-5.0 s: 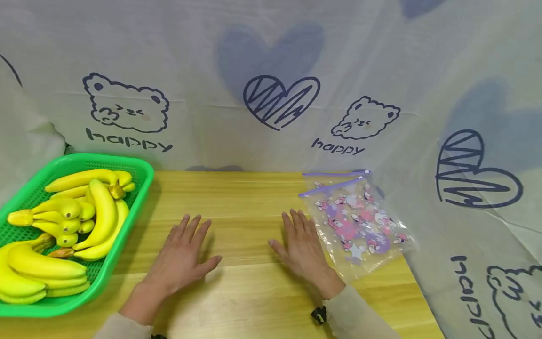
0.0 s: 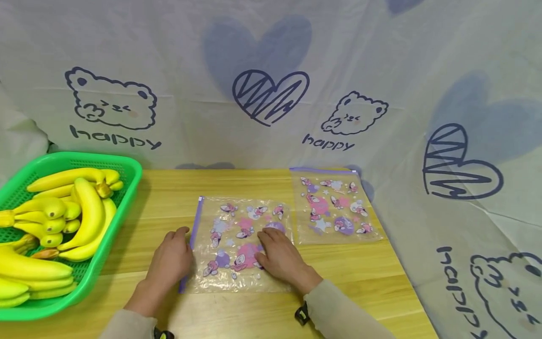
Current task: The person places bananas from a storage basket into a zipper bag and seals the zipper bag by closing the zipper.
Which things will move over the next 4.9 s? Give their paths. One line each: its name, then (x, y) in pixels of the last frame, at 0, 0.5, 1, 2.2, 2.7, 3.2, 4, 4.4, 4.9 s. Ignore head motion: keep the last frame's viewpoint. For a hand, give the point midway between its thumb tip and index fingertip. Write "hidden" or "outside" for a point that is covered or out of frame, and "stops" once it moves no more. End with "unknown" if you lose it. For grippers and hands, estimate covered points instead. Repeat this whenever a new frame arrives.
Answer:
clear patterned zipper bag with purple zip: (240, 243) (239, 244) (249, 241) (255, 236) (245, 202) (249, 213) (247, 205) (245, 219) (246, 234)
left hand: (191, 234) (194, 239) (204, 236) (224, 199) (194, 187) (205, 190) (197, 195) (200, 206) (187, 211)
right hand: (257, 239) (255, 240) (250, 240) (238, 208) (285, 186) (270, 189) (286, 182) (280, 192) (273, 202)

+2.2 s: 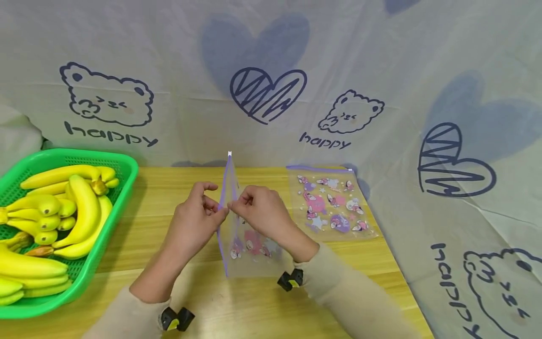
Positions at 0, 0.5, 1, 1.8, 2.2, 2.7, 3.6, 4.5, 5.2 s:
clear patterned zipper bag with purple zip: (252, 234) (242, 199) (246, 211) (245, 202) (242, 216) (243, 231) (246, 235) (239, 237) (238, 237)
left hand: (222, 197) (191, 184) (202, 187) (194, 192) (197, 203) (184, 209) (199, 223) (195, 214) (193, 213)
right hand: (236, 206) (283, 184) (268, 186) (283, 179) (278, 190) (271, 200) (264, 204) (260, 207) (257, 207)

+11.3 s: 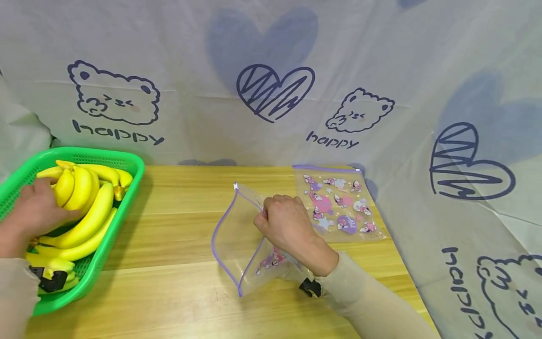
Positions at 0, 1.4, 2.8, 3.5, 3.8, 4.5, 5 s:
clear patterned zipper bag with purple zip: (257, 247) (256, 242) (254, 228) (265, 222) (261, 222) (255, 216) (248, 249)
small yellow banana bunch: (72, 191) (117, 172) (208, 236) (216, 240) (215, 246) (227, 218) (233, 252)
left hand: (71, 196) (120, 178) (218, 224) (229, 213) (230, 225) (221, 206) (233, 216)
right hand: (266, 217) (266, 214) (252, 221) (245, 223) (245, 223) (235, 224) (243, 212)

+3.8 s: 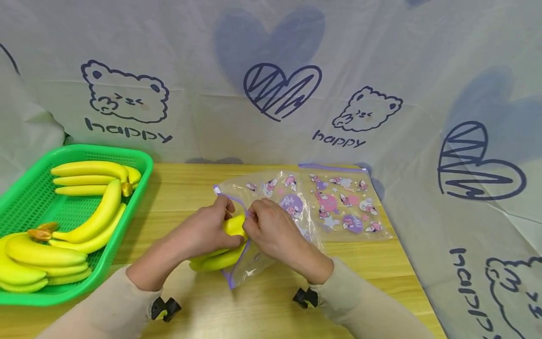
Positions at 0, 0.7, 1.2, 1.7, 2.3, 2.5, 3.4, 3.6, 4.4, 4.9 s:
clear patterned zipper bag with purple zip: (267, 218) (261, 213) (254, 245) (255, 244) (254, 230) (255, 223) (249, 218) (249, 218) (253, 217) (255, 218)
small yellow banana bunch: (222, 241) (234, 215) (239, 247) (257, 252) (254, 242) (246, 236) (249, 233) (248, 233) (254, 231) (255, 231)
left hand: (236, 222) (228, 202) (240, 213) (210, 218) (219, 210) (228, 201) (210, 191) (202, 186) (209, 189) (220, 188)
right hand: (251, 220) (241, 220) (249, 209) (259, 207) (280, 203) (293, 199) (288, 190) stops

